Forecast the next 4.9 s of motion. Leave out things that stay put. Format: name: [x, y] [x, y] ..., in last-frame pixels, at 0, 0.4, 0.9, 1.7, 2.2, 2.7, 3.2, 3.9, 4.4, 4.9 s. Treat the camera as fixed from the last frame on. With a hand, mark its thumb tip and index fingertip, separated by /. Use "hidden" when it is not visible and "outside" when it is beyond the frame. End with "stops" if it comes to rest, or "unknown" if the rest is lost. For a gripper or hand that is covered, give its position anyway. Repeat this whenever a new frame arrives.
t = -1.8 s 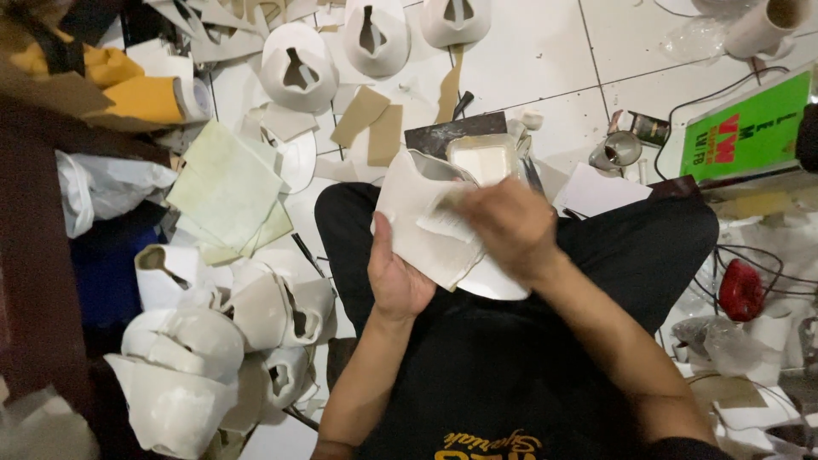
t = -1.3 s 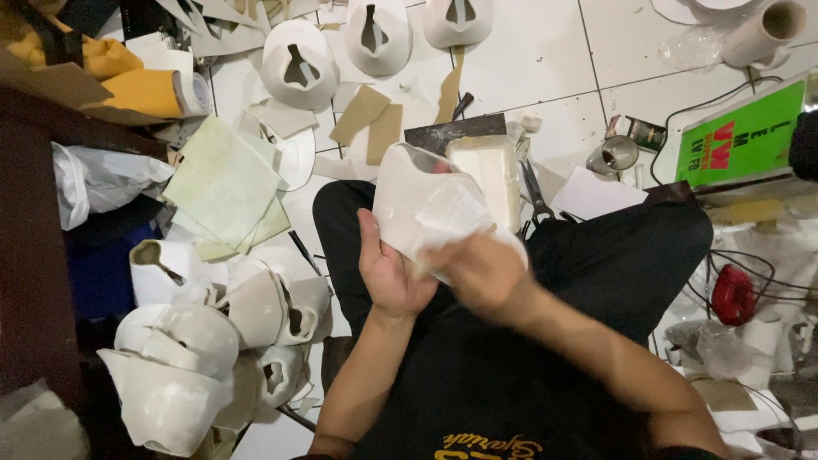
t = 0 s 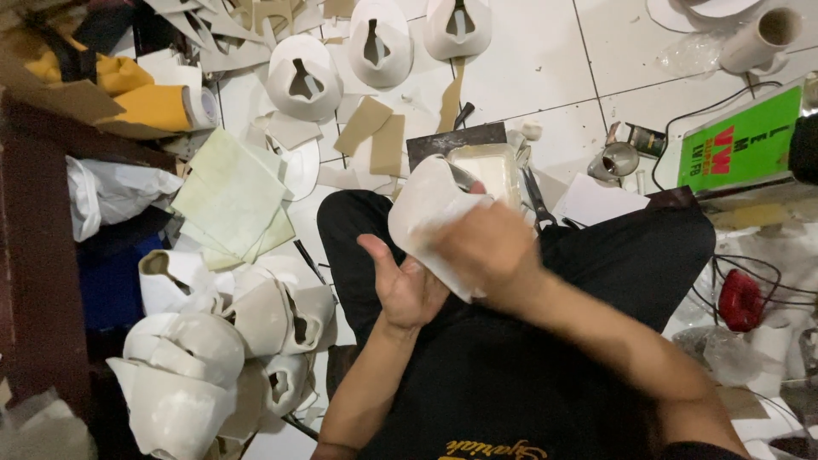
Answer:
white shoe upper with beige heel: [429, 220] [415, 220] [430, 235] [435, 239] [427, 223] [426, 197] [517, 60] [540, 16] stops
white shoe upper with beige heel: [291, 151] [291, 151] [291, 151] [291, 151] [291, 151] [291, 151] [291, 151] [291, 151] [288, 148] [245, 151]
small folded glue spreader: [428, 238] [468, 197] [460, 197] [498, 204] [499, 176] [500, 105] [535, 11] [524, 90] [610, 175] [575, 200]
left hand: [361, 238]/[446, 196] [394, 229]/[426, 200] [356, 247]/[429, 204] [347, 221]/[411, 178] [374, 220]/[413, 181] [442, 229]/[437, 186] [440, 175]/[428, 161] [298, 272]/[275, 274] [308, 131]/[269, 139] [240, 163]/[230, 153]
right hand: [433, 240]/[432, 234] [473, 209]/[465, 194] [465, 207]/[464, 194] [498, 218]/[497, 214] [488, 186]/[499, 183] [491, 119]/[499, 113] [545, 18]/[539, 11] [525, 86]/[526, 75] [612, 174]/[618, 173] [574, 195]/[578, 191]

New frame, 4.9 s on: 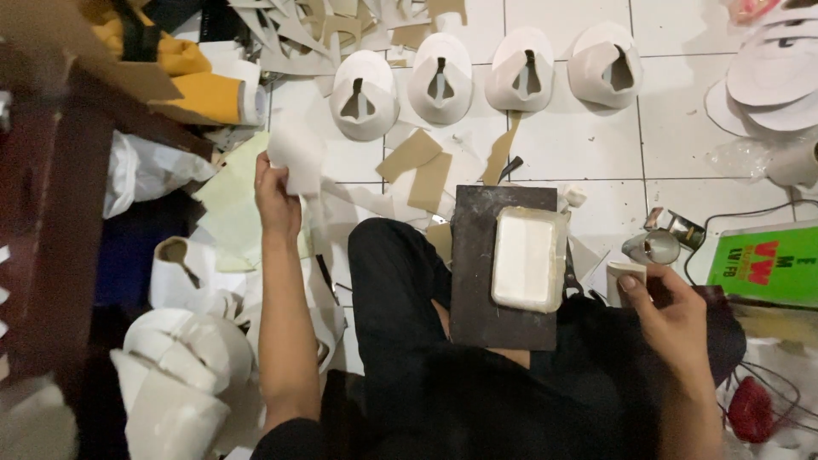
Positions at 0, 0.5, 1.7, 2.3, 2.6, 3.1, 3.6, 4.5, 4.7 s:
white shoe upper with beige heel: [299, 166] [435, 319] [392, 286] [405, 299] [416, 288] [458, 292] [478, 316] [485, 307] [478, 297]
small folded glue spreader: [626, 282] [523, 410] [536, 239] [537, 250] [521, 288] [541, 295] [556, 272] [520, 281] [483, 358]
left hand: [290, 175]/[282, 163] [434, 286]/[435, 259] [373, 292]/[389, 258] [374, 307]/[393, 266] [403, 290]/[417, 258] [435, 290]/[464, 267] [439, 307]/[487, 283] [431, 300]/[488, 270] [415, 288]/[467, 252]
right hand: [627, 278]/[630, 274] [511, 411]/[506, 397] [539, 246]/[544, 235] [535, 256]/[541, 252] [526, 289]/[533, 284] [546, 302]/[560, 299] [550, 291]/[551, 286] [537, 289]/[538, 284] [509, 355]/[513, 353]

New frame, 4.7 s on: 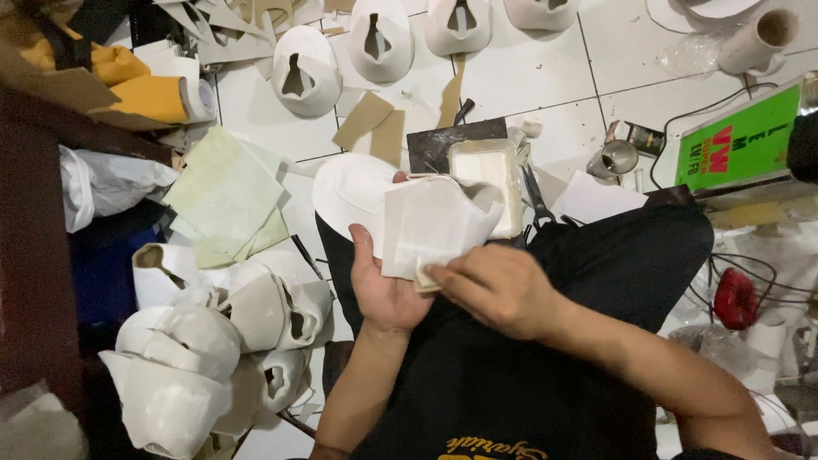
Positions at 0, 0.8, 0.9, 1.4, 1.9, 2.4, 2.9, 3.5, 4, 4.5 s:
white shoe upper with beige heel: [412, 217] [404, 223] [421, 224] [410, 211] [407, 215] [408, 218] [422, 223] [433, 227] [415, 226] [411, 217]
small folded glue spreader: [428, 276] [469, 214] [467, 198] [461, 197] [464, 211] [450, 207] [494, 193] [475, 206] [489, 195] [427, 247]
left hand: [356, 225]/[401, 180] [350, 215]/[409, 181] [340, 219]/[408, 181] [387, 226]/[424, 179] [370, 234]/[410, 179] [375, 235]/[421, 181] [376, 233]/[418, 190] [431, 256]/[441, 213] [386, 243]/[417, 198] [373, 234]/[414, 187]
right hand: [452, 268]/[457, 266] [479, 209]/[486, 200] [459, 212]/[468, 202] [471, 217]/[466, 201] [460, 230]/[462, 228] [458, 228]/[456, 224] [496, 201]/[500, 197] [472, 220]/[471, 208] [495, 200]/[487, 189] [445, 245]/[444, 236]

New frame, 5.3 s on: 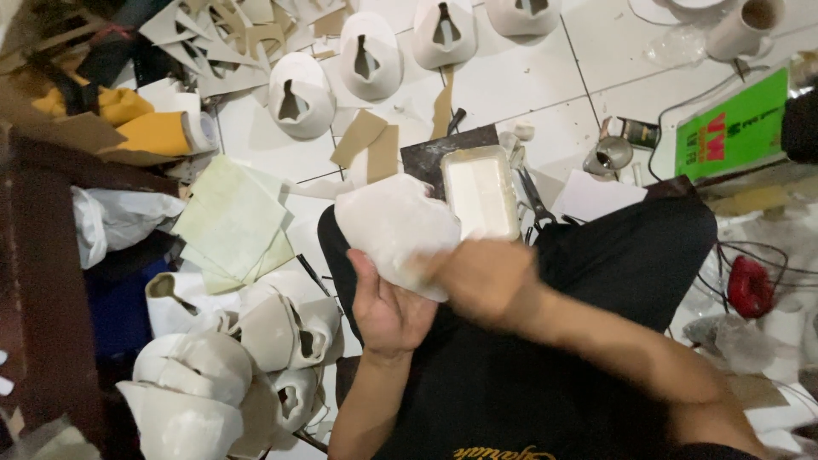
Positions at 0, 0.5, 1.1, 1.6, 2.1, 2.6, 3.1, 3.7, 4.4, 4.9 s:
white shoe upper with beige heel: [399, 230] [349, 237] [381, 252] [391, 245] [410, 225] [421, 244] [423, 242] [431, 242] [433, 249] [434, 235]
small folded glue spreader: [415, 267] [473, 169] [468, 183] [488, 216] [405, 255] [434, 235] [444, 217] [461, 203] [461, 217] [454, 246]
left hand: [355, 249]/[388, 206] [322, 270]/[311, 229] [331, 245]/[327, 217] [343, 239]/[345, 209] [365, 244]/[397, 209] [362, 250]/[394, 214] [375, 252]/[415, 217] [371, 249]/[409, 212] [360, 258]/[423, 215] [373, 243]/[418, 202]
right hand: [447, 257]/[453, 259] [480, 178]/[483, 172] [475, 187]/[480, 184] [491, 224]/[499, 217] [418, 252]/[421, 242] [454, 224]/[459, 228] [452, 228]/[458, 231] [469, 212]/[470, 203] [468, 213]/[475, 210] [460, 251]/[463, 254]

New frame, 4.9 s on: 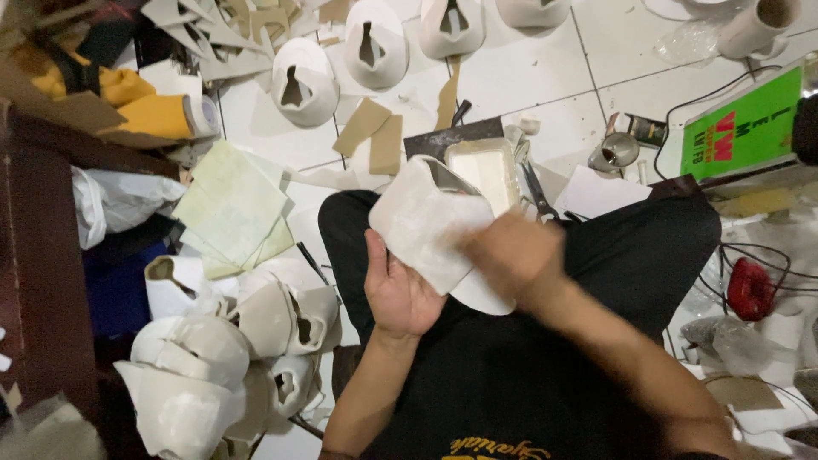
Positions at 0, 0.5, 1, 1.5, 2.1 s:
white shoe upper with beige heel: [435, 230] [418, 240] [404, 227] [406, 245] [415, 219]
small folded glue spreader: [454, 241] [445, 213] [407, 281] [427, 223] [511, 143]
left hand: [373, 237]/[419, 196] [387, 245]/[413, 205] [352, 262]/[388, 210] [372, 264]/[398, 219] [374, 242]/[400, 192]
right hand: [460, 246]/[463, 250] [461, 219]/[447, 207] [432, 271]/[419, 261] [440, 231]/[442, 226] [498, 157]/[501, 146]

